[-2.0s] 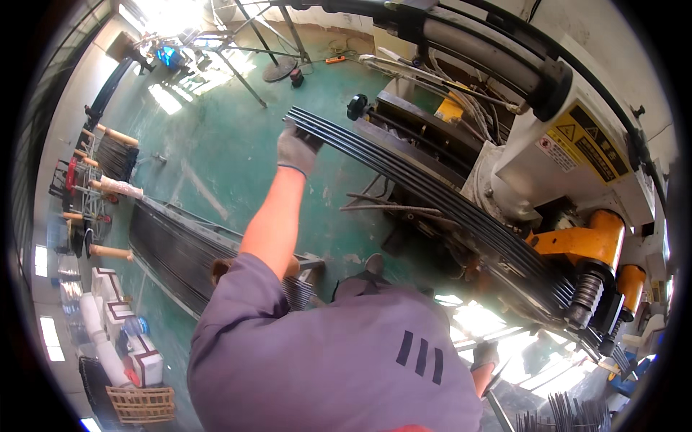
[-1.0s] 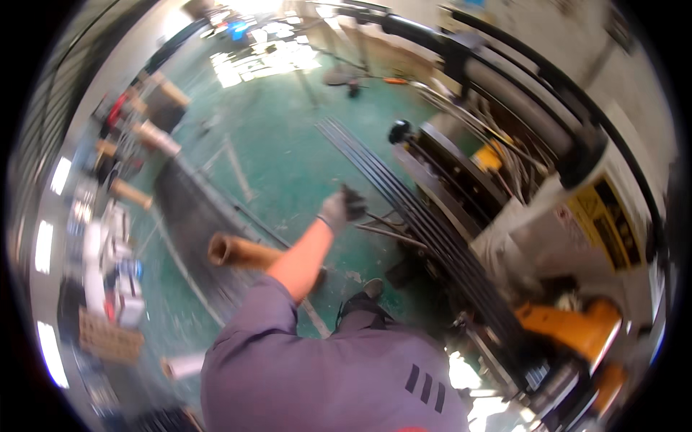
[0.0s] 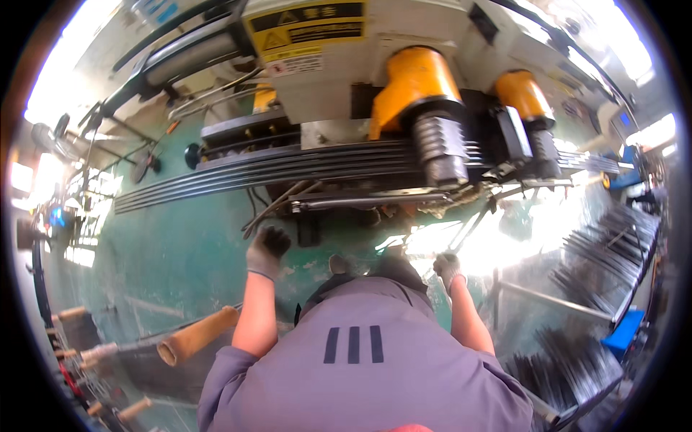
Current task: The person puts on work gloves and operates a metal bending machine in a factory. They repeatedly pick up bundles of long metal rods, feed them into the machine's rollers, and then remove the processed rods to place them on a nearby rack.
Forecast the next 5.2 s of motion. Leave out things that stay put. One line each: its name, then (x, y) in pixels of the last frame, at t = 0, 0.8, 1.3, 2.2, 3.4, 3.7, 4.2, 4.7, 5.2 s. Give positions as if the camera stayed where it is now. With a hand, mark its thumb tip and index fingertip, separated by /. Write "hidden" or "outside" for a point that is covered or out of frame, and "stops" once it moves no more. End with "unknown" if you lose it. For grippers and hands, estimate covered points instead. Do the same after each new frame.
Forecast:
bundle of long dark metal rods: (373, 160) (438, 145) (443, 147) (450, 148) (444, 147) (446, 152) (439, 157) (438, 159) (431, 148)
left hand: (260, 229)/(271, 229) (189, 173)/(208, 151) (122, 38)/(152, 24) unknown
right hand: (439, 256)/(436, 260) (508, 167)/(497, 159) (499, 145)/(493, 139) (508, 141)/(506, 133) (506, 141)/(505, 131) (498, 146)/(496, 139) (486, 153)/(478, 145) (485, 154)/(479, 143) (476, 141)/(473, 132)

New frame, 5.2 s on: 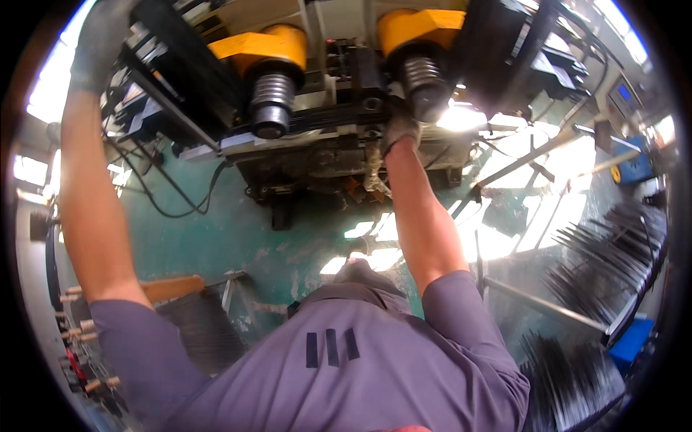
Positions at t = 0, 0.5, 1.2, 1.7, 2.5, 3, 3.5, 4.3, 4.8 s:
bundle of long dark metal rods: (330, 117) (498, 308) (598, 307) hidden hidden hidden hidden hidden hidden
bundle of long dark metal rods: hidden hidden hidden hidden hidden hidden (226, 366) (235, 375) (248, 344)
left hand: (130, 3)/outside (208, 212)/(223, 189) (493, 292)/(489, 283) (409, 327)/(407, 321) (305, 410)/(307, 405) (282, 427)/(280, 428) (282, 418)/(285, 416) (238, 368)/(242, 367) (181, 351)/(183, 346)
right hand: (386, 104)/(385, 96) (526, 278)/(526, 276) (619, 312)/(619, 310) (633, 258)/(639, 254) (275, 367)/(264, 359) (259, 360)/(255, 356) (266, 358)/(269, 356) (372, 358)/(374, 355) (467, 258)/(470, 251)

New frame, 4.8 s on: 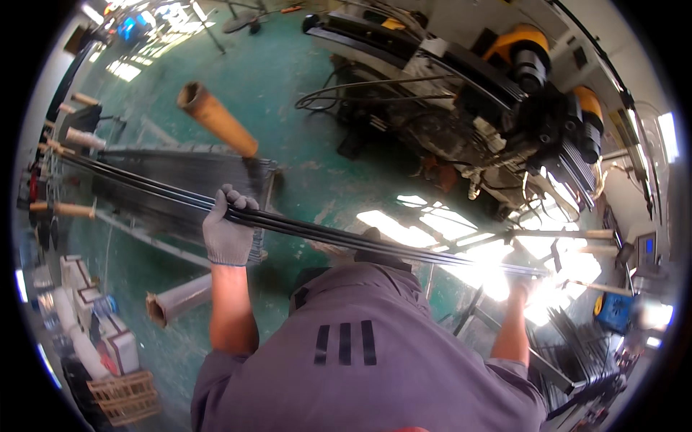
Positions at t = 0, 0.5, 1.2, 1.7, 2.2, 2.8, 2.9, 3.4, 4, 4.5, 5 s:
bundle of long dark metal rods: (314, 232) (416, 126) (468, 94) (471, 93) (464, 89) (439, 62) (426, 54) (399, 55) (420, 85) (398, 66) (398, 66)
left hand: (220, 192)/(228, 188) (296, 39)/(312, 33) (390, 23)/(400, 27) (349, 11)/(360, 12) (369, 17)/(382, 19) (387, 24)/(402, 29) (356, 12)/(372, 16) (253, 1)/(266, 5) (242, 16)/(262, 16) (357, 73)/(369, 84) (350, 72)/(364, 81)
right hand: (521, 270)/(524, 268) (528, 204)/(524, 197) (519, 128)/(520, 126) (532, 125)/(522, 126) (520, 168)/(510, 164) (474, 159)/(475, 161) (468, 181)/(469, 182) (434, 246)/(436, 242) (452, 204)/(458, 207) (457, 175)/(458, 179) (468, 208)/(468, 211)

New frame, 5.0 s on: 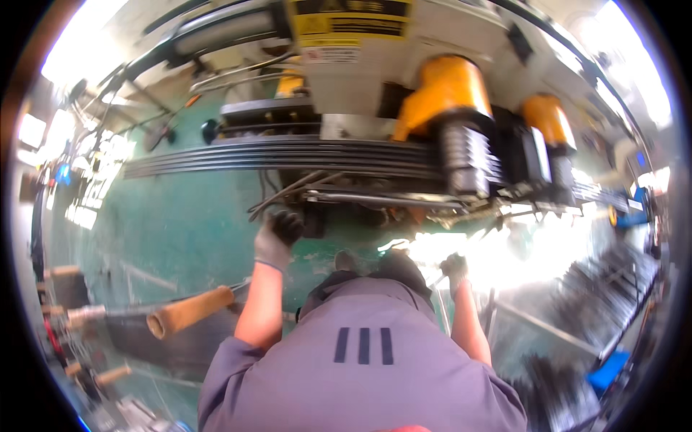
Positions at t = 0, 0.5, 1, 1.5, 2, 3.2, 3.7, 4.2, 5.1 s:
bundle of long dark metal rods: (389, 160) (466, 159) (468, 158) (470, 160) (468, 160) (474, 163) (474, 163) (465, 170) (454, 168)
left hand: (265, 212)/(283, 213) (229, 163)/(254, 146) (191, 116)/(215, 98) outside outside unknown
right hand: (444, 260)/(445, 261) (510, 195)/(508, 189) (532, 183)/(518, 172) (520, 161)/(520, 155) (516, 157)/(520, 149) (523, 160)/(527, 152) (514, 162)/(515, 155) (502, 169)/(497, 159) (500, 163)/(500, 156)

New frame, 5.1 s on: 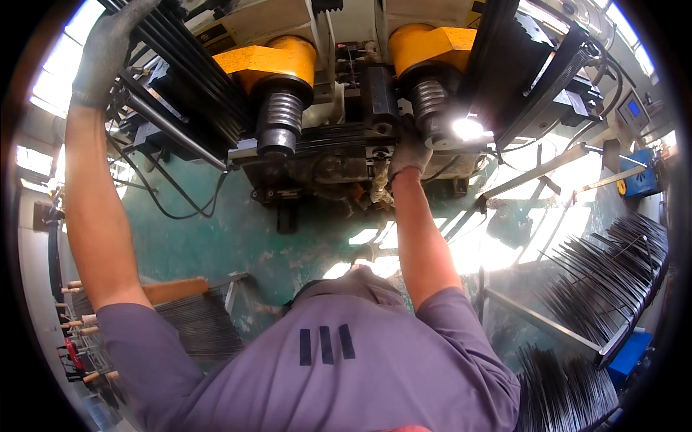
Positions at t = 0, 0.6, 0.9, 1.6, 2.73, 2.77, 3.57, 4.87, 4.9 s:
bundle of long dark metal rods: (333, 137) (483, 293) (546, 385) hidden hidden hidden hidden hidden hidden
bundle of long dark metal rods: hidden hidden hidden hidden hidden hidden (217, 360) (254, 304) (252, 298)
left hand: outside (171, 222)/(184, 191) (387, 287)/(399, 283) (478, 319)/(476, 312) (290, 409)/(292, 405) (288, 410)/(290, 406) (278, 403)/(280, 399) (190, 308)/(194, 299) (182, 303)/(185, 292)
right hand: (401, 122)/(405, 115) (499, 261)/(501, 257) (578, 355)/(579, 357) (624, 310)/(622, 313) (271, 359)/(260, 348) (268, 359)/(258, 348) (264, 363)/(268, 353) (367, 277)/(368, 265) (373, 270)/(373, 258)

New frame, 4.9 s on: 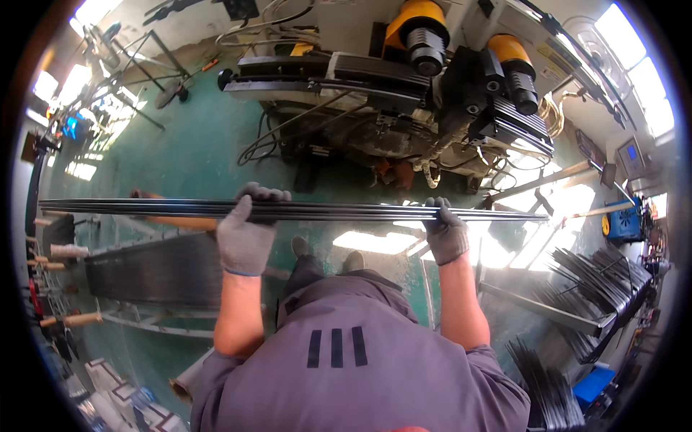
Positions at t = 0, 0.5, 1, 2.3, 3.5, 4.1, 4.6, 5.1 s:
bundle of long dark metal rods: (330, 212) (358, 88) (382, 80) (335, 41) (320, 48) (392, 61) stops
left hand: (239, 198)/(248, 185) (215, 82)/(226, 77) (274, 63)/(287, 60) (278, 64)/(295, 62) (155, 94)/(171, 88) (278, 120)/(293, 118) (297, 96)/(308, 94) (262, 68)/(277, 56)
right hand: (444, 210)/(443, 200) (465, 120)/(462, 113) (445, 104)/(450, 101) (421, 178)/(426, 176) (406, 201)/(400, 207) (424, 196)/(422, 199) (453, 174)/(452, 175) (501, 119)/(497, 118)

